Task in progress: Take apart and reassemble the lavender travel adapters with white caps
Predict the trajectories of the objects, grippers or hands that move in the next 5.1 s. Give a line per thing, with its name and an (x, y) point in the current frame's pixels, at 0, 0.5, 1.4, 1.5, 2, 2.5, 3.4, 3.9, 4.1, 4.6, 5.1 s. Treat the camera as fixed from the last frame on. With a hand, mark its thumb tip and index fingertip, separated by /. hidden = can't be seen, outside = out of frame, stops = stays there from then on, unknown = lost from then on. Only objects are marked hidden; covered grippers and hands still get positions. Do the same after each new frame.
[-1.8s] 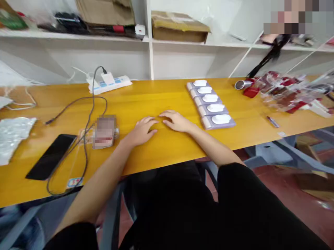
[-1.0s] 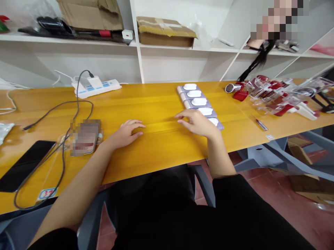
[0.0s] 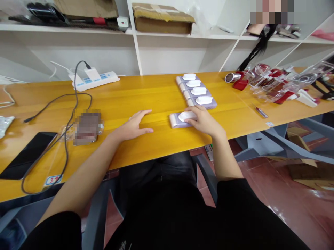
lavender adapter body: (183, 122) (151, 123) (152, 124) (152, 124) (153, 124) (152, 124) (155, 120) (153, 120) (153, 118) (154, 118) (151, 116)
white oval cap: (187, 116) (154, 117) (155, 118) (155, 117) (155, 118) (154, 117) (150, 99) (140, 87) (141, 88) (131, 89) (129, 89)
right hand: (186, 120)/(183, 112) (150, 123)/(149, 117) (152, 122)/(151, 118) (152, 121)/(151, 118) (153, 121)/(153, 119) (152, 120)/(150, 116) (147, 104)/(148, 100) (137, 91)/(138, 88) (138, 90)/(138, 85) (127, 93)/(129, 89) (137, 89)/(136, 89)

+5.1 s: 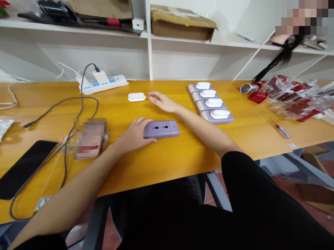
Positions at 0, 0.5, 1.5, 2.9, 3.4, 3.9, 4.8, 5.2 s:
translucent pink cover: hidden (140, 129) (140, 127) (153, 92) (154, 94) stops
left hand: (156, 139)/(154, 121) (147, 138)/(147, 121) (148, 137)/(146, 120) (154, 99)/(157, 91) unknown
right hand: (146, 98)/(145, 96) (165, 121)/(160, 116) (164, 136)/(158, 118) (170, 133)/(163, 115) (170, 134)/(163, 116) (169, 134)/(163, 117) (159, 130)/(150, 124) (157, 130)/(153, 125)

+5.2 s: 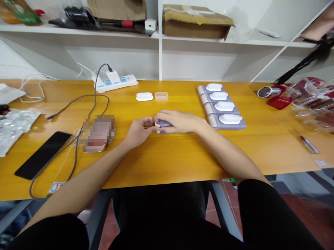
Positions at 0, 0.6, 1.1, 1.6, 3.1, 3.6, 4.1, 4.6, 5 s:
lavender adapter body: (165, 125) (178, 140) (179, 141) (179, 140) (163, 127) (163, 128) (162, 129) (159, 128) (155, 130)
small white roller: (157, 126) (158, 90) (164, 93) (165, 96) (162, 95) stops
lavender end cap: hidden hidden hidden hidden (180, 127) (178, 127) (179, 128) (185, 124) (193, 116)
metal coil spring: hidden hidden hidden hidden hidden hidden hidden (176, 127) (179, 120)
left hand: (163, 129)/(157, 124) (160, 93)/(161, 89) (165, 96)/(168, 93) (165, 96)/(167, 95) (157, 136)/(158, 119) (157, 137)/(157, 120) (157, 139)/(155, 122) (156, 139)/(153, 120) (152, 141)/(150, 123)
right hand: (160, 131)/(157, 126) (163, 134)/(162, 131) (163, 135)/(162, 133) (163, 135)/(162, 133) (177, 130)/(176, 117) (177, 129)/(175, 119) (179, 129)/(175, 119) (184, 124)/(180, 116) (191, 115)/(189, 108)

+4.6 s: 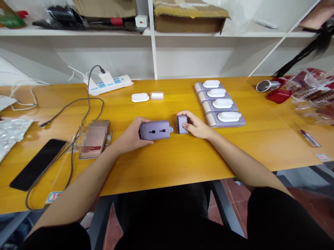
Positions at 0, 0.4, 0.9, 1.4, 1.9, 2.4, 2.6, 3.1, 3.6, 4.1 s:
lavender adapter body: (156, 130) (152, 132) (154, 139) stops
lavender end cap: (182, 124) (190, 115) (188, 115) (175, 126) (173, 127) (178, 117) (182, 112) (176, 98) (170, 97) (170, 97)
metal coil spring: (174, 127) (176, 120) (169, 118) (159, 129) (155, 132) (153, 114) (147, 108) (145, 111) (149, 114) (150, 121)
left hand: (153, 141)/(149, 122) (149, 144)/(146, 125) (153, 138)/(148, 112) (155, 134)/(158, 125) (155, 131)/(154, 138) (145, 118)/(146, 124) (141, 115)/(140, 115) (142, 116)/(141, 113) (144, 118)/(145, 114) (152, 126)/(150, 115)
right hand: (182, 124)/(177, 116) (188, 114)/(186, 107) (187, 111)/(185, 107) (176, 123)/(171, 118) (174, 129)/(171, 116) (178, 119)/(182, 110) (179, 116)/(185, 107) (175, 103)/(178, 96) (165, 103)/(164, 93) (160, 121)/(154, 119)

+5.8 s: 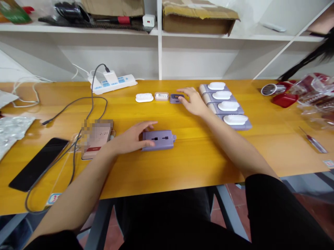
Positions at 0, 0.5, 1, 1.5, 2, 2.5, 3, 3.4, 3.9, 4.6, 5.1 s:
lavender adapter body: (158, 140) (162, 137) (168, 128) (159, 108) (158, 105) (154, 106) (149, 105) stops
lavender end cap: (176, 99) (176, 99) (176, 99) (176, 99) (176, 99) (176, 99) (176, 99) (177, 99) (173, 105) (168, 104) (167, 102)
left hand: (155, 142)/(157, 124) (158, 148)/(159, 125) (158, 143)/(152, 115) (153, 134)/(147, 112) (154, 134)/(148, 112) (153, 132)/(147, 112) (153, 132)/(147, 112) (153, 132)/(149, 113) (153, 131)/(149, 113) (153, 130)/(149, 112) (151, 121)/(147, 106)
right hand: (178, 98)/(174, 92) (167, 150)/(161, 127) (173, 136)/(166, 119) (165, 114)/(160, 104) (163, 110)/(160, 99) (160, 111)/(155, 101) (159, 105)/(155, 93) (180, 103)/(175, 94) (170, 111)/(170, 101) (163, 109)/(167, 97) (163, 109)/(167, 93)

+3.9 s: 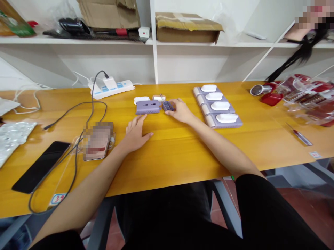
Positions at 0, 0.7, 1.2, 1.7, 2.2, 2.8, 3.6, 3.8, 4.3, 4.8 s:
lavender adapter body: (148, 107) (148, 107) (148, 107) (150, 103) (150, 99) stops
lavender end cap: (169, 106) (164, 105) (164, 104) (164, 102) stops
metal coil spring: (164, 101) (164, 99) (164, 97) (164, 94) stops
lavender adapter body: (224, 122) (224, 122) (224, 122) (224, 122) (224, 122) (224, 122) (199, 131) (174, 134) (171, 133) (167, 137)
white oval cap: (227, 118) (227, 118) (227, 118) (227, 118) (227, 118) (227, 118) (202, 127) (177, 130) (174, 128) (170, 132)
left hand: (151, 132)/(147, 115) (151, 130)/(147, 114) (149, 122)/(145, 108) (153, 111)/(143, 95) (153, 107)/(145, 91) (151, 117)/(141, 96) (163, 142)/(163, 124) (166, 147)/(164, 121) (163, 143)/(162, 122) (170, 146)/(167, 127)
right hand: (167, 113)/(167, 103) (160, 110)/(164, 100) (160, 111)/(163, 96) (161, 111)/(157, 95) (161, 108)/(158, 89) (185, 107)/(181, 96) (203, 135)/(200, 121) (178, 141)/(172, 125) (173, 143)/(170, 122) (167, 141)/(165, 131)

